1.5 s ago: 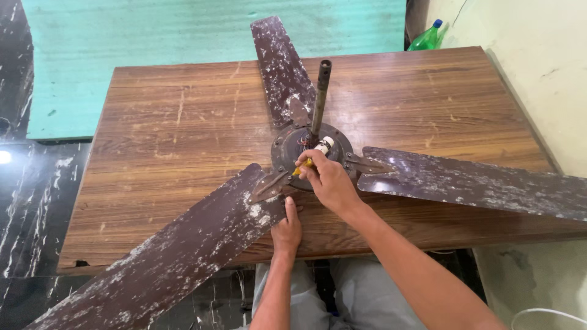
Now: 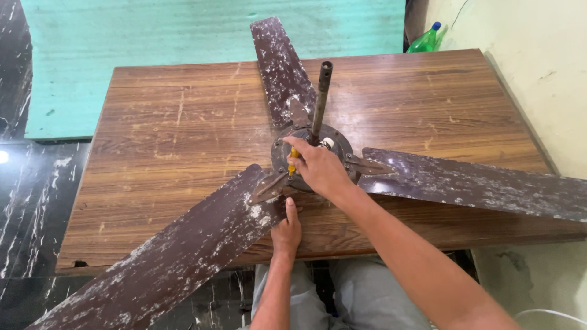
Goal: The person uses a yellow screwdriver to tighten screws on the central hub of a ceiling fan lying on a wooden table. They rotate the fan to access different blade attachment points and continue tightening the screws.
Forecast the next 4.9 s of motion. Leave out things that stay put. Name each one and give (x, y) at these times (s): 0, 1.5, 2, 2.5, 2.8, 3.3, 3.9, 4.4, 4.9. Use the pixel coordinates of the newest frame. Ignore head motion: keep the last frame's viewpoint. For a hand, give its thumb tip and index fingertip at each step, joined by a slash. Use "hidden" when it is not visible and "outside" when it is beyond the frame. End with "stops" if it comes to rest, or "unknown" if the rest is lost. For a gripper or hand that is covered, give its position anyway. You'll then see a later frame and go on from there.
brown three-blade ceiling fan: (311, 154) (313, 161) (311, 163) (315, 163) (314, 164) (319, 173) (346, 221) (331, 203) (295, 149)
yellow screwdriver: (293, 161) (350, 197) (363, 216) (387, 242) (384, 253) (368, 294) outside outside outside
left hand: (291, 200)/(295, 204) (293, 205)/(290, 204) (286, 217)/(284, 214) (135, 308)/(150, 309) (141, 319)/(149, 315) (147, 314)/(146, 310) outside outside (484, 294)/(481, 271)
right hand: (291, 159)/(288, 138) (352, 204)/(360, 201) (376, 228)/(366, 223) (375, 244)/(376, 261) (372, 257)/(366, 269) (358, 302)/(341, 288) outside outside/(502, 323) (580, 282)/(569, 270)

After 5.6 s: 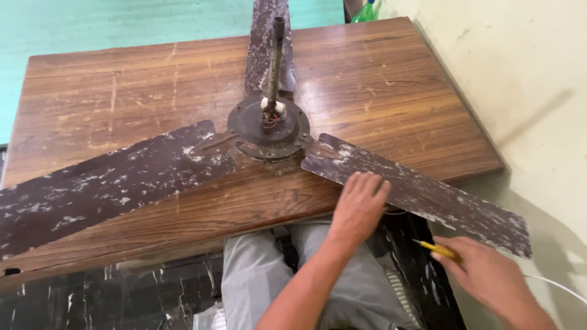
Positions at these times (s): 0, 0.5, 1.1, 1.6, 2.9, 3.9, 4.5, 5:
yellow screwdriver: (439, 249) (403, 232) (338, 167) (248, 176) (225, 134) (236, 129) (238, 132) (237, 135)
left hand: (381, 203)/(385, 183) (374, 201)/(373, 179) (341, 179)/(337, 163) (255, 180)/(250, 167) (222, 134)/(212, 116) (235, 132)/(234, 106) (240, 134)/(240, 122) (237, 138)/(237, 125)
right hand: (439, 258)/(441, 243) (398, 236)/(401, 222) (346, 179)/(346, 167) (306, 181)/(324, 147) (263, 158)/(298, 102) stops

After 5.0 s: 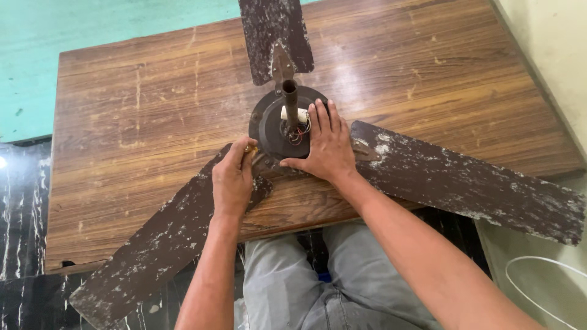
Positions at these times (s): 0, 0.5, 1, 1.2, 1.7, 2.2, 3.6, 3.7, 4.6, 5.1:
left hand: (250, 151)/(250, 138) (250, 141)/(254, 125) (257, 146)/(257, 135) (261, 148)/(262, 138) (252, 142)/(249, 121) (258, 142)/(261, 126) (251, 142)/(255, 120) (254, 142)/(257, 123) (259, 141)/(257, 121) (256, 143)/(262, 123)

